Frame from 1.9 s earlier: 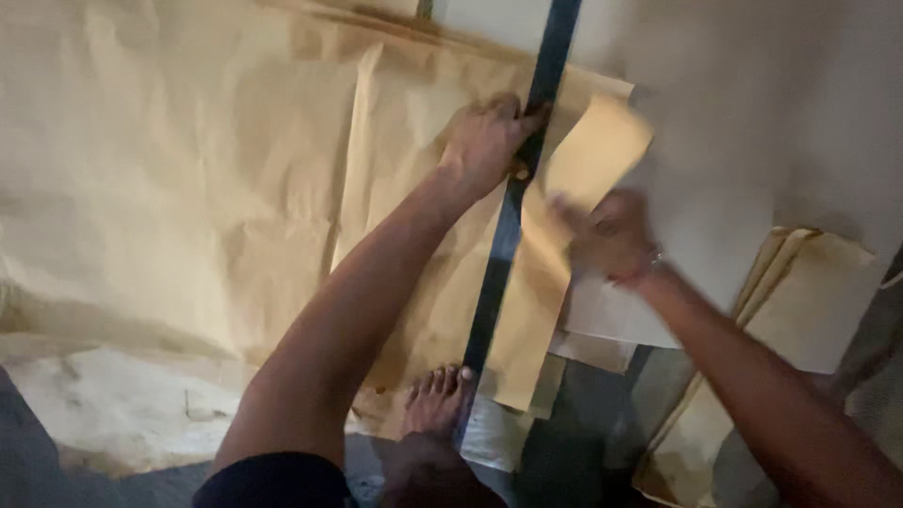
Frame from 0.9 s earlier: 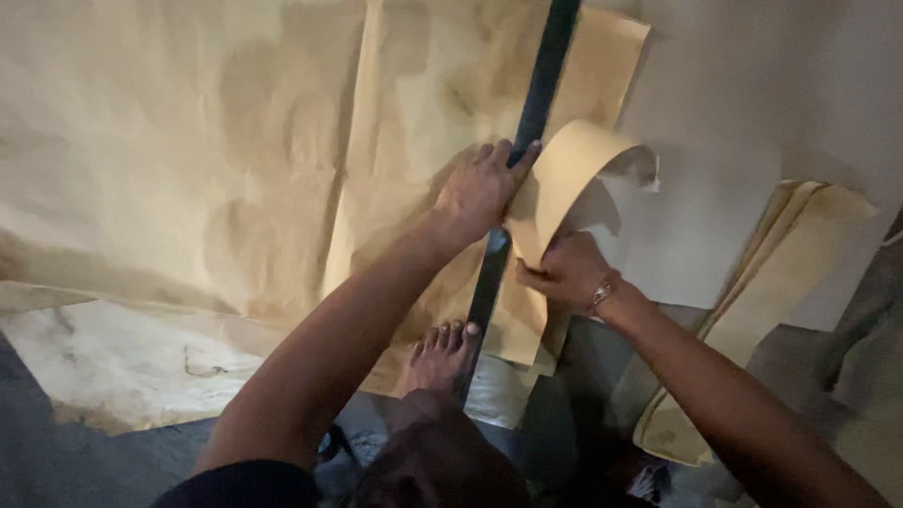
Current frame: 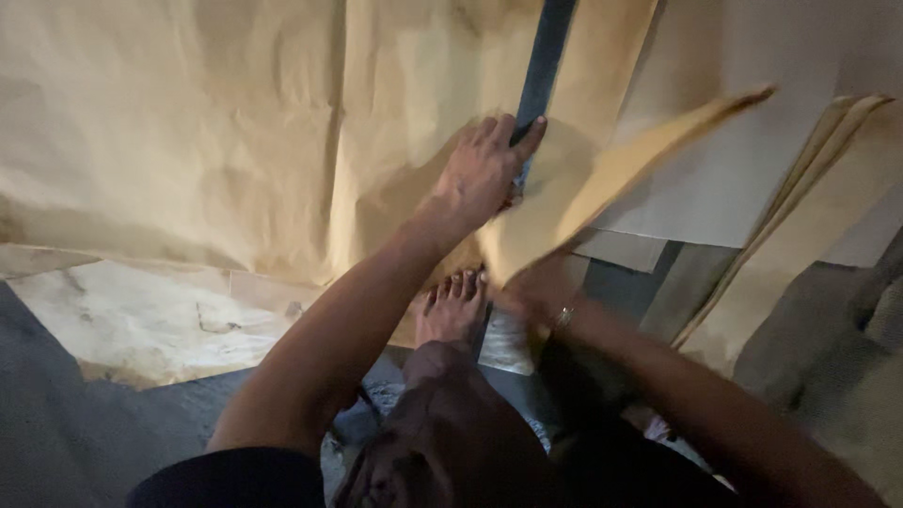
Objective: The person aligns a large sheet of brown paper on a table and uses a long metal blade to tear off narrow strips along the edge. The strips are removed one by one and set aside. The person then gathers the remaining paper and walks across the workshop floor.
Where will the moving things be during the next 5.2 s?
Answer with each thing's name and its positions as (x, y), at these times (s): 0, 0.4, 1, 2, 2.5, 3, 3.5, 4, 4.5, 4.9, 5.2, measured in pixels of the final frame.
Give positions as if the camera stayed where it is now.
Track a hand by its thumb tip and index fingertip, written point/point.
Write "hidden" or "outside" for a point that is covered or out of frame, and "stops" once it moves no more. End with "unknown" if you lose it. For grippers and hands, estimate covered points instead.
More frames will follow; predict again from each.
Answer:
brown paper strip: (600, 190) (528, 286) (773, 301) (801, 244) stops
brown paper strip: hidden hidden (608, 125) (581, 140) (587, 96) (608, 38) (584, 97) (546, 128) (566, 129) (570, 190) (572, 150)
left hand: (513, 189)/(539, 119) (517, 198)/(505, 199) (860, 225)/(822, 171) (546, 7)/outside outside outside (553, 2)/outside (533, 59)/outside (518, 128)/(551, 50) (519, 140)/(552, 88) (519, 156)/(546, 101)
right hand: (471, 290)/(476, 271) (487, 330)/(485, 313) (663, 389)/(654, 393) (593, 19)/(655, 7) outside outside (549, 100)/(571, 104) (522, 168)/(540, 146) (538, 198)/(562, 193) (552, 206)/(559, 207) (518, 256)/(536, 244)

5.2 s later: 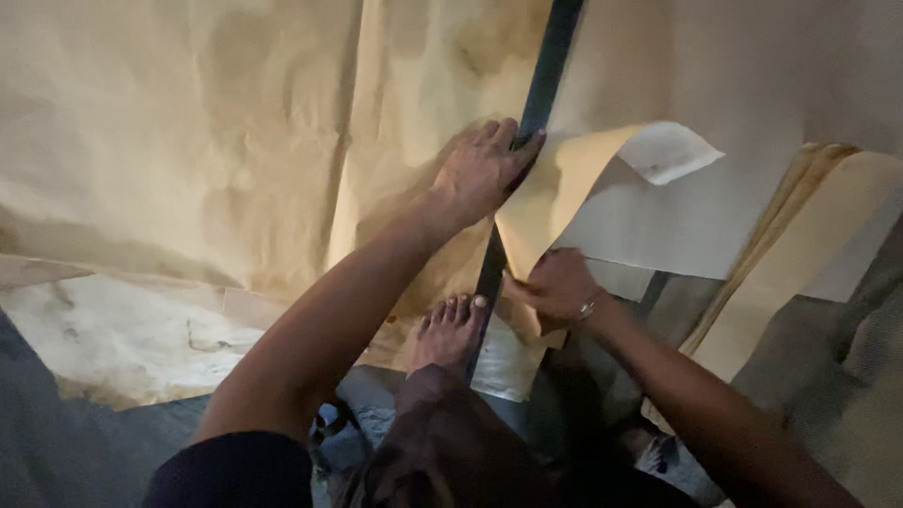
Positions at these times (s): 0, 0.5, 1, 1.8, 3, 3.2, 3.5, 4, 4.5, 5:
long dark metal blade: (538, 102) (538, 102) (538, 102) (538, 102) (538, 102) (533, 112) (509, 105) (500, 101) (550, 114) (521, 122)
large brown paper sheets: (247, 106) (247, 106) (247, 106) (247, 106) (247, 106) (247, 106) (247, 106) (246, 95) (303, 101) (315, 118)
brown paper strip: (564, 176) (609, 201) (546, 258) (728, 266) (782, 274) stops
left hand: (512, 180)/(539, 129) (504, 203)/(538, 129) (504, 197)/(539, 125) (844, 183)/(816, 147) (455, 207)/(495, 174) (466, 202)/(516, 174) (460, 218)/(491, 187) (467, 219)/(486, 201) (533, 237)/(559, 159) (488, 233)/(527, 160)
right hand: (509, 277)/(527, 266) (497, 301)/(522, 293) (451, 353)/(448, 326) (659, 403)/(654, 422) (630, 196)/(663, 173) (572, 153)/(597, 143) (519, 199)/(551, 193) (518, 175)/(527, 178) (568, 177)/(572, 177) (576, 174)/(579, 173)

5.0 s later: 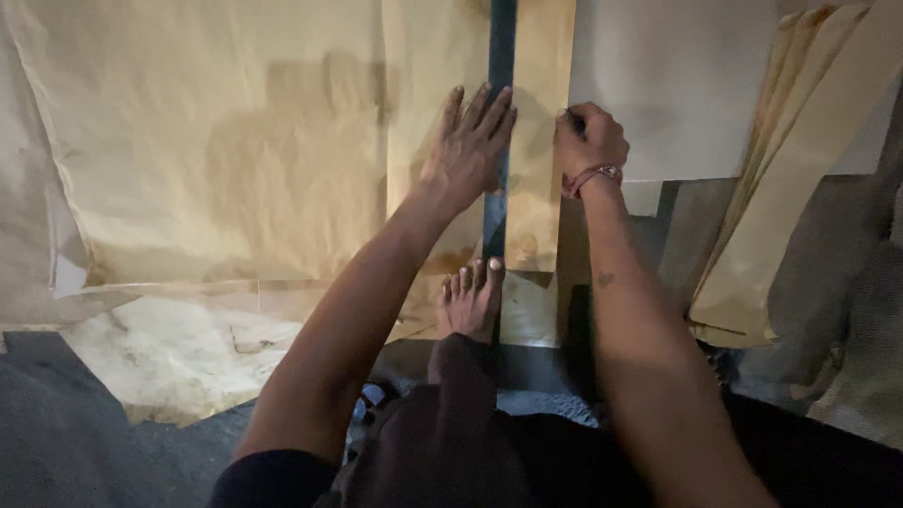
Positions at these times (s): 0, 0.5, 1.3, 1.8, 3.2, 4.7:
long dark metal blade: (501, 78) (499, 79) (501, 75) (503, 75) (506, 34) (506, 34)
large brown paper sheets: (310, 113) (312, 109) (307, 101) (306, 103) (287, 112) (287, 112)
left hand: (492, 190)/(513, 107) (492, 187)/(512, 102) (491, 186)/(513, 100) (490, 182)/(513, 94) (519, 13)/outside outside
right hand: (564, 112)/(568, 113) (555, 125)/(563, 129) (558, 126)/(569, 129) (559, 127)/(571, 130) (545, 38)/(572, 4) outside

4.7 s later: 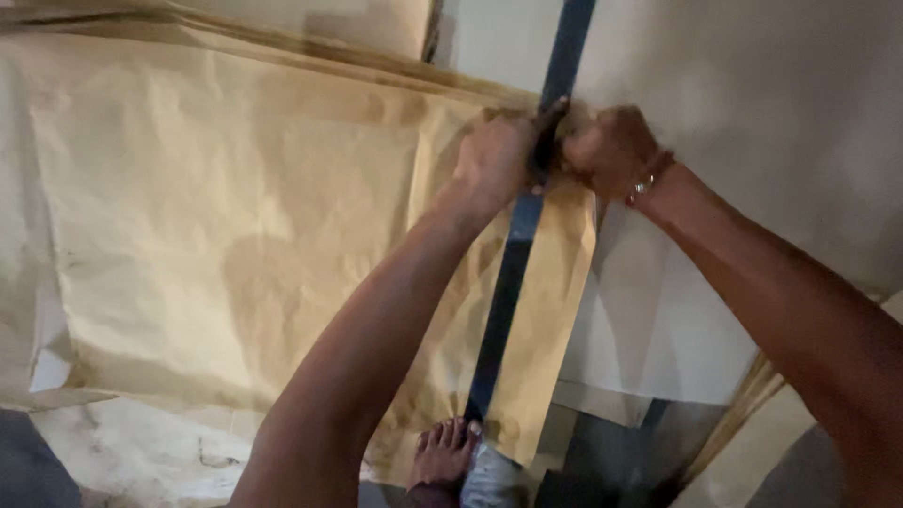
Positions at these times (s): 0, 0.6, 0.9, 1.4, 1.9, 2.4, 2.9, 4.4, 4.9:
brown paper strip: (553, 289) (550, 301) (554, 296) (524, 292) (543, 266) (554, 275) (563, 300) (559, 433) (719, 443)
left hand: (534, 184)/(564, 103) (531, 153)/(564, 104) (530, 186)/(555, 135) (527, 214)/(562, 136) (505, 254)/(540, 185) (498, 308)/(525, 250) (500, 308)/(525, 264) (519, 420)/(539, 432) (850, 437)/(861, 398)
right hand: (553, 164)/(574, 166) (534, 214)/(551, 207) (554, 250)/(571, 237) (519, 300)/(529, 290) (513, 313)/(545, 310) (535, 346)/(575, 350) (529, 370)/(535, 362) outside/(528, 503) outside

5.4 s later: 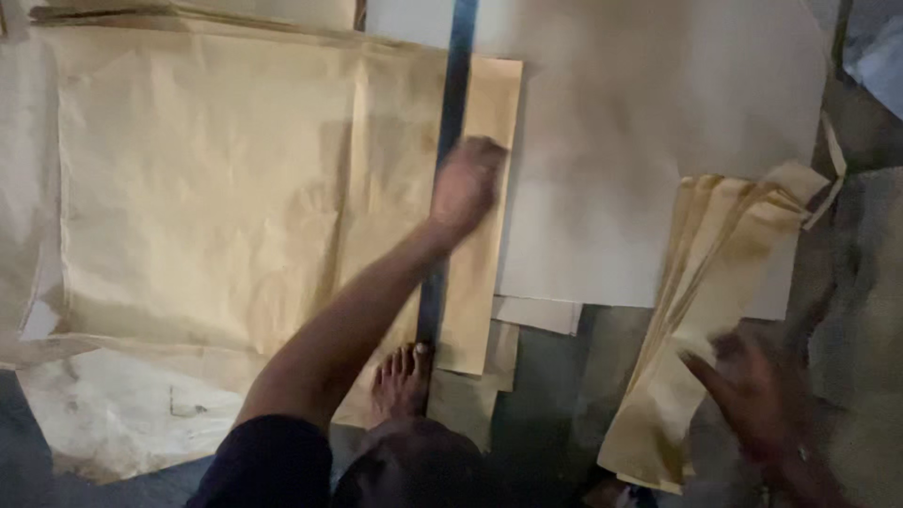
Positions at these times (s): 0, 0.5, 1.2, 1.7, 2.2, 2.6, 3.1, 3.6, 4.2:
brown paper strip: (480, 240) (392, 170) (390, 73) (403, 79) (380, 62) (403, 138) (396, 152) (389, 200) (422, 203)
left hand: (495, 172)/(509, 157) (418, 149)/(423, 135) (422, 102)/(437, 37) (417, 103)/(440, 47) (417, 105)/(438, 58) (422, 164)/(430, 119) (417, 192)/(428, 140) (413, 199)/(431, 140) (413, 238)/(429, 173)
right hand: (682, 362)/(714, 348) (447, 128)/(489, 125) (424, 109)/(438, 103) (456, 118)/(482, 114) (440, 128)/(448, 138) (441, 176)/(452, 164) (450, 198)/(463, 184) (416, 260)/(420, 243) (441, 293)/(452, 284)

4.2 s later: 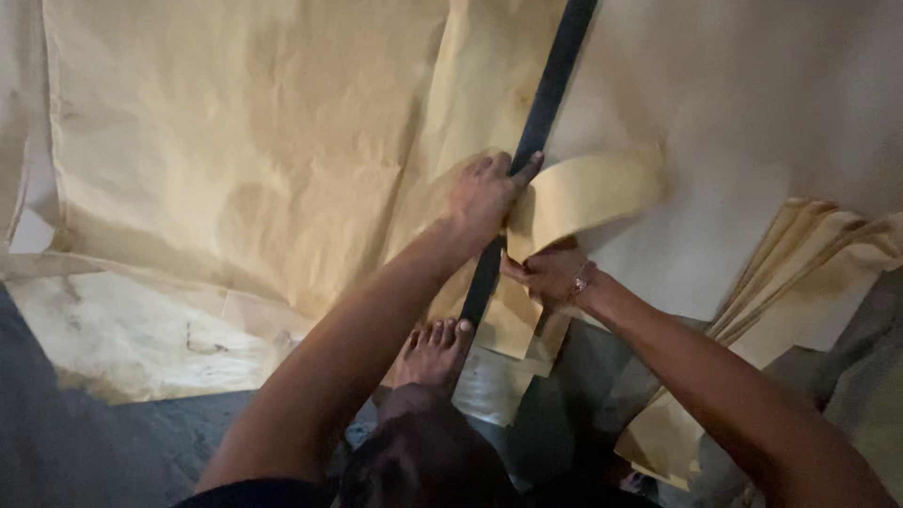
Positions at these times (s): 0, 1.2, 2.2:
brown paper strip: (553, 200) (519, 315) (738, 324)
left hand: (501, 210)/(542, 144) (496, 254)/(525, 197) (760, 275)/(747, 241)
right hand: (511, 270)/(521, 261) (451, 388)/(454, 361) (684, 414)/(702, 411)

